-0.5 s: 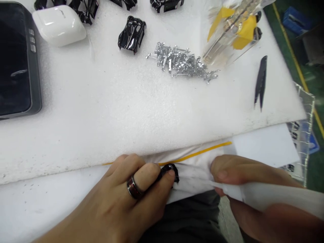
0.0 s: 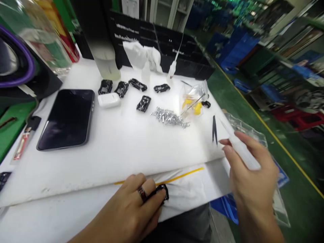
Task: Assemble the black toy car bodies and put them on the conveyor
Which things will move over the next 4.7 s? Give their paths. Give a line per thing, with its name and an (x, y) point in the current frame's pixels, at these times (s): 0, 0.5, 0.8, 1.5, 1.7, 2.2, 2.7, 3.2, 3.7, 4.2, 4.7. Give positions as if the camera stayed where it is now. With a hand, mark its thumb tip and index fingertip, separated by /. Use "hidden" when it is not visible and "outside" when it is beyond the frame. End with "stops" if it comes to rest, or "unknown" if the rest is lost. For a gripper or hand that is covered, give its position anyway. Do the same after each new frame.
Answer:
white glue bottle with long nozzle: (225, 136) (233, 106) (213, 105) (211, 106) stops
thin metal rod tool: (193, 105) (193, 105) (193, 105) (193, 102) (211, 97) (189, 175) (186, 176) (186, 178) (185, 179) (214, 143) (197, 100)

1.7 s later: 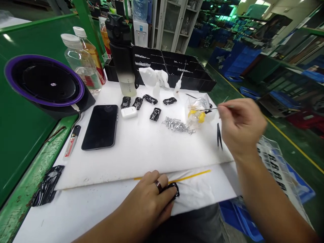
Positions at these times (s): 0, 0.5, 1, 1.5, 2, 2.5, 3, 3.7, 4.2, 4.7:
black toy car body: (172, 189) (173, 185) (173, 183) (173, 183) (174, 184) (173, 187) (172, 190) (156, 174) (157, 173) (161, 175)
thin metal rod tool: (211, 109) (197, 176) (194, 177) (194, 179) (193, 179) (215, 146) (200, 111) (197, 116) stops
left hand: (171, 198)/(178, 196) (171, 197)/(176, 193) (170, 201)/(178, 189) (168, 201)/(179, 188) (169, 202)/(179, 188) (170, 198)/(178, 193) (170, 198)/(179, 196) (151, 168)/(164, 163) (150, 167)/(163, 161) (154, 167)/(162, 162)
right hand: (221, 106)/(219, 109) (198, 167)/(199, 169) (193, 170)/(195, 168) (193, 171)/(195, 170) (193, 171)/(194, 172) (224, 140)/(224, 141) (206, 105)/(209, 103) (164, 177)/(157, 159) (165, 173)/(157, 158) (168, 175)/(160, 161)

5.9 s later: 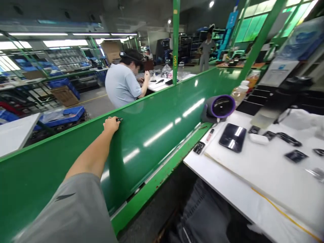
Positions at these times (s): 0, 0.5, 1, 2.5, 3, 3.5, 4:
black toy car body: (118, 120) (102, 125) (102, 125) hidden hidden hidden hidden
black toy car body: hidden (92, 147) (107, 144) (323, 234) outside outside (311, 241)
left hand: (122, 121)/(118, 119) (105, 129)/(103, 128) (113, 136)/(115, 144) outside outside outside outside

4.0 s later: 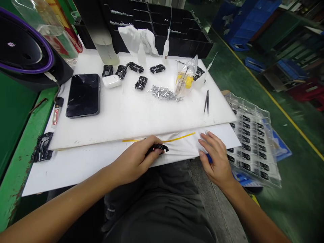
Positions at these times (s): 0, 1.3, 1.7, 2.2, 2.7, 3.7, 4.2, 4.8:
black toy car body: (157, 148) (155, 139) (159, 146) (161, 151) (160, 148) (161, 149) (161, 149) (163, 144)
small silver part: hidden hidden hidden hidden hidden hidden (164, 117) (167, 134)
left hand: (162, 149)/(163, 150) (160, 147)/(157, 126) (162, 160)/(162, 126) (163, 165)/(164, 126) (162, 159)/(162, 151) (162, 161)/(159, 156) (163, 160)/(159, 155) (155, 158)/(161, 151)
right hand: (200, 151)/(196, 141) (167, 137)/(166, 136) (165, 150)/(169, 151) (160, 164)/(168, 161) (163, 160)/(168, 161) (160, 97)/(159, 101) (165, 103)/(164, 97) (171, 133)/(171, 131)

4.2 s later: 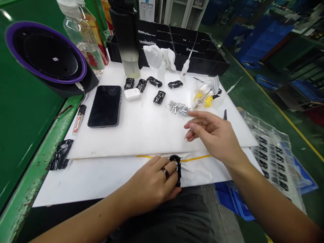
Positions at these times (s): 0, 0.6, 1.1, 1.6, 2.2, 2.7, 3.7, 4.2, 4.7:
black toy car body: (176, 170) (178, 163) (180, 166) (171, 163) (171, 164) (171, 165) (174, 165) (174, 168) (175, 168)
small silver part: (186, 138) (186, 156) (194, 157) (186, 158) (171, 157) (172, 157) (178, 162) (177, 165) (176, 165)
left hand: (180, 185)/(175, 177) (171, 180)/(177, 174) (167, 169)/(183, 152) (173, 159)/(179, 148) (175, 158)/(183, 162) (172, 157)/(179, 164) (172, 174)/(181, 166) stops
right hand: (189, 124)/(187, 117) (191, 156)/(191, 154) (198, 157)/(199, 156) (191, 161)/(192, 158) (178, 157)/(174, 158) (176, 160)/(175, 157) (182, 166)/(175, 162) (182, 174)/(176, 166) (181, 173)/(177, 167)

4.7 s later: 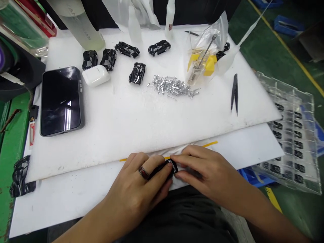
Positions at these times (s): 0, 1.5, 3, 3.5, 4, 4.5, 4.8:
left hand: (165, 175)/(173, 166) (165, 175)/(173, 166) (166, 174)/(173, 165) (169, 195)/(171, 203) (174, 189)/(173, 190) (167, 179)/(171, 179) (168, 187)/(174, 192)
right hand: (178, 171)/(172, 167) (178, 170)/(170, 163) (180, 169)/(176, 174) (179, 168)/(176, 172) (180, 170)/(177, 173) stops

